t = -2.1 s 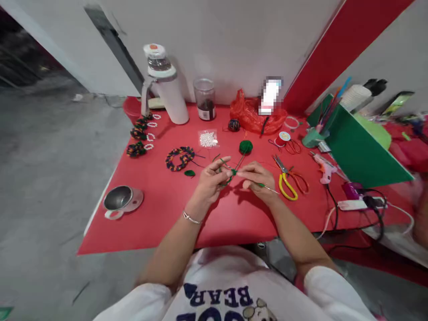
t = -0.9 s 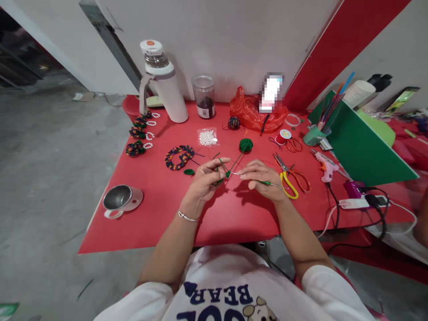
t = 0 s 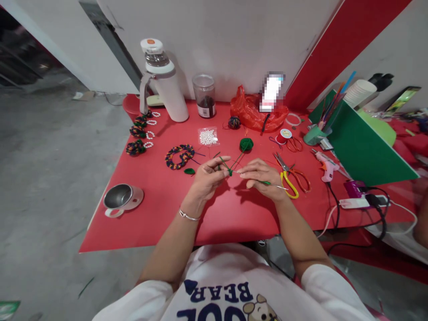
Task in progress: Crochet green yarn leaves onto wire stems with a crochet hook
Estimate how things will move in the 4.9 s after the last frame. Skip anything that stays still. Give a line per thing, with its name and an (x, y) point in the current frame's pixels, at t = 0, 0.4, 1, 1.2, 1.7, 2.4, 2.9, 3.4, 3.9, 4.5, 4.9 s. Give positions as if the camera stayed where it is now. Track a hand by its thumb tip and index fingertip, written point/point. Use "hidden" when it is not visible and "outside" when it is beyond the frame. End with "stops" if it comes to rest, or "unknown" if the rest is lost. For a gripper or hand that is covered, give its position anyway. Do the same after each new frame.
green-handled crochet hook: (261, 182) (263, 180) (252, 184) (255, 186) (260, 181) (264, 179) (251, 185) (262, 173) (265, 173) (255, 183) (249, 188)
green yarn leaf on wire stem: (229, 173) (229, 172) (235, 169) (236, 170) (231, 171) (228, 174) (236, 169) (239, 176) (238, 177) (232, 171) (233, 167)
left hand: (232, 172)/(231, 159) (232, 172)/(230, 159) (238, 169)/(231, 157) (238, 172)/(235, 161) (233, 173)/(232, 162) (229, 175)/(231, 162) (241, 171)/(234, 156) (239, 179)/(236, 167) (235, 176)/(234, 165) (232, 170)/(229, 160) (233, 168)/(228, 157)
right hand: (245, 188)/(238, 178) (248, 184)/(240, 178) (235, 183)/(233, 171) (238, 185)/(233, 173) (245, 186)/(237, 175) (249, 186)/(241, 179) (236, 182)/(234, 171) (252, 172)/(242, 174) (255, 171)/(246, 178) (239, 183)/(233, 179) (232, 185)/(229, 177)

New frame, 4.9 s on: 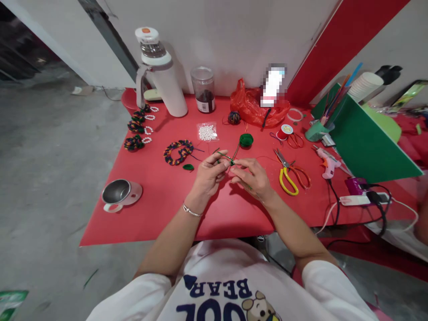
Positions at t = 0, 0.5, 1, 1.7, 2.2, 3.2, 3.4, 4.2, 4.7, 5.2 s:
green-handled crochet hook: (248, 185) (255, 182) (262, 174) (257, 176) (252, 184) (263, 176) (264, 173) (256, 180) (264, 177) (265, 172)
green yarn leaf on wire stem: (231, 163) (231, 167) (231, 170) (234, 171) (234, 167) (229, 169) (230, 171) (230, 167) (228, 170) (231, 174)
left hand: (231, 164)/(227, 153) (231, 168)/(230, 155) (231, 167)/(228, 154) (236, 168)/(229, 150) (235, 168)/(233, 152) (229, 169)/(230, 154) (232, 170)/(233, 155) (230, 168)/(231, 155) (228, 173)/(231, 158) (231, 175)/(235, 161)
right hand: (231, 182)/(228, 173) (237, 182)/(232, 173) (249, 172)/(241, 174) (241, 177)/(234, 172) (235, 183)/(232, 171) (248, 183)/(239, 175) (250, 177)/(240, 173) (239, 183)/(235, 172) (248, 185)/(240, 176) (254, 175)/(243, 175)

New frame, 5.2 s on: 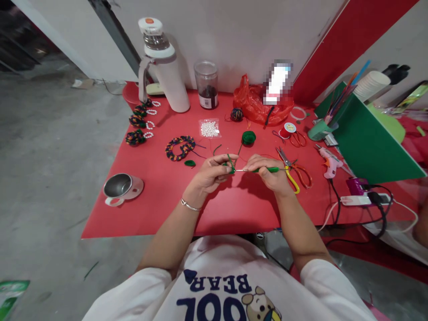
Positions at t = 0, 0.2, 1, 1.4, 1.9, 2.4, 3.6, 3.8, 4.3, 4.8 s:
green-handled crochet hook: (268, 169) (257, 172) (264, 166) (265, 167) (264, 168) (252, 178) (257, 173) (258, 173) (253, 178) (254, 181)
left hand: (233, 172)/(237, 158) (237, 165)/(233, 149) (237, 169)/(235, 155) (235, 168)/(235, 155) (235, 167)/(234, 155) (234, 161)/(229, 151) (237, 164)/(236, 154) (239, 165)/(234, 153) (240, 164)/(233, 150) (238, 167)/(237, 154)
right hand: (257, 172)/(246, 172) (244, 171)/(236, 164) (254, 163)/(245, 167) (255, 163)/(246, 168) (252, 165)/(245, 171) (237, 174)/(232, 170) (243, 176)/(236, 169) (243, 175)/(236, 168) (238, 176)/(234, 166) (238, 182)/(236, 170)

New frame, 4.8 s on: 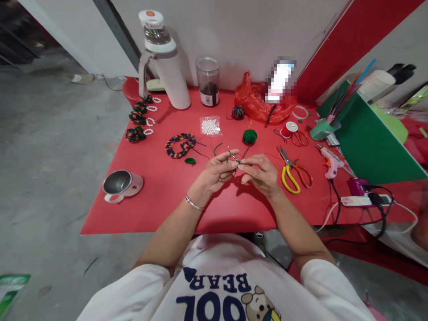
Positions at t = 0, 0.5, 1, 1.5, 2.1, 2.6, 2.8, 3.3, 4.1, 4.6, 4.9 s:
green-handled crochet hook: (255, 180) (260, 176) (267, 172) (251, 179) (262, 174) (268, 168) (256, 171) (260, 170) (265, 167) (266, 169) (258, 175)
right hand: (239, 180)/(237, 168) (243, 178)/(237, 168) (252, 175)/(243, 171) (235, 175)/(234, 164) (246, 178)/(240, 167) (256, 171)/(245, 171) (246, 173)/(237, 165) (249, 172)/(239, 165) (256, 163)/(246, 170) (254, 166)/(245, 173) (244, 173)/(237, 171)

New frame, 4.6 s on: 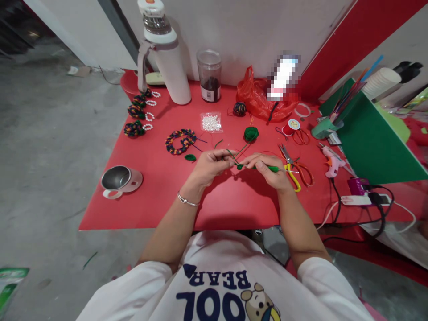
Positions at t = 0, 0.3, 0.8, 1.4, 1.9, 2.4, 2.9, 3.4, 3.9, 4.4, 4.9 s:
green-handled crochet hook: (268, 167) (260, 173) (261, 173) (263, 169) (263, 168) (252, 179) (259, 178) (265, 175) (264, 166) (263, 176) (269, 173)
green yarn leaf on wire stem: (239, 167) (236, 161) (237, 162) (238, 163) (240, 163) (239, 157) (237, 163) (234, 164) (237, 165) (240, 163) (233, 165)
left hand: (237, 163)/(237, 154) (237, 160)/(234, 151) (235, 162)/(236, 153) (242, 166)/(240, 155) (244, 163)/(238, 149) (243, 158)/(237, 145) (237, 162)/(236, 150) (234, 164)/(234, 151) (239, 164)/(238, 149) (239, 164)/(240, 151) (233, 165)/(237, 153)
right hand: (256, 164)/(247, 170) (246, 171)/(239, 169) (247, 176)/(239, 168) (254, 168)/(244, 167) (252, 168)/(243, 165) (236, 176)/(235, 162) (241, 181)/(238, 168) (247, 179)/(242, 167) (257, 167)/(243, 163) (244, 180)/(239, 164) (252, 180)/(245, 168)

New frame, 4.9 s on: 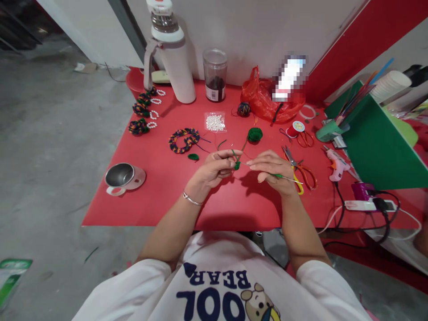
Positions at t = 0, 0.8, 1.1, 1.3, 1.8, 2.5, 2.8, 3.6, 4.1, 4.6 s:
green-handled crochet hook: (274, 176) (258, 179) (268, 167) (271, 165) (273, 165) (255, 181) (268, 176) (269, 169) (261, 180) (265, 183)
green yarn leaf on wire stem: (237, 166) (245, 160) (246, 168) (246, 166) (245, 168) (242, 159) (241, 163) (244, 164) (242, 163) (246, 167)
left hand: (237, 166)/(241, 154) (251, 165)/(247, 150) (247, 169)/(245, 154) (244, 167)/(243, 154) (241, 165)/(241, 153) (241, 159)/(239, 148) (237, 163)/(239, 153) (245, 158)/(244, 152) (247, 164)/(241, 146) (246, 166)/(248, 150)
right hand: (256, 182)/(249, 170) (243, 174)/(241, 163) (259, 169)/(248, 166) (260, 163)/(251, 165) (263, 161)/(252, 165) (238, 176)/(237, 167) (253, 179)/(244, 170) (257, 168)/(247, 167) (244, 178)/(239, 170) (246, 183)/(245, 168)

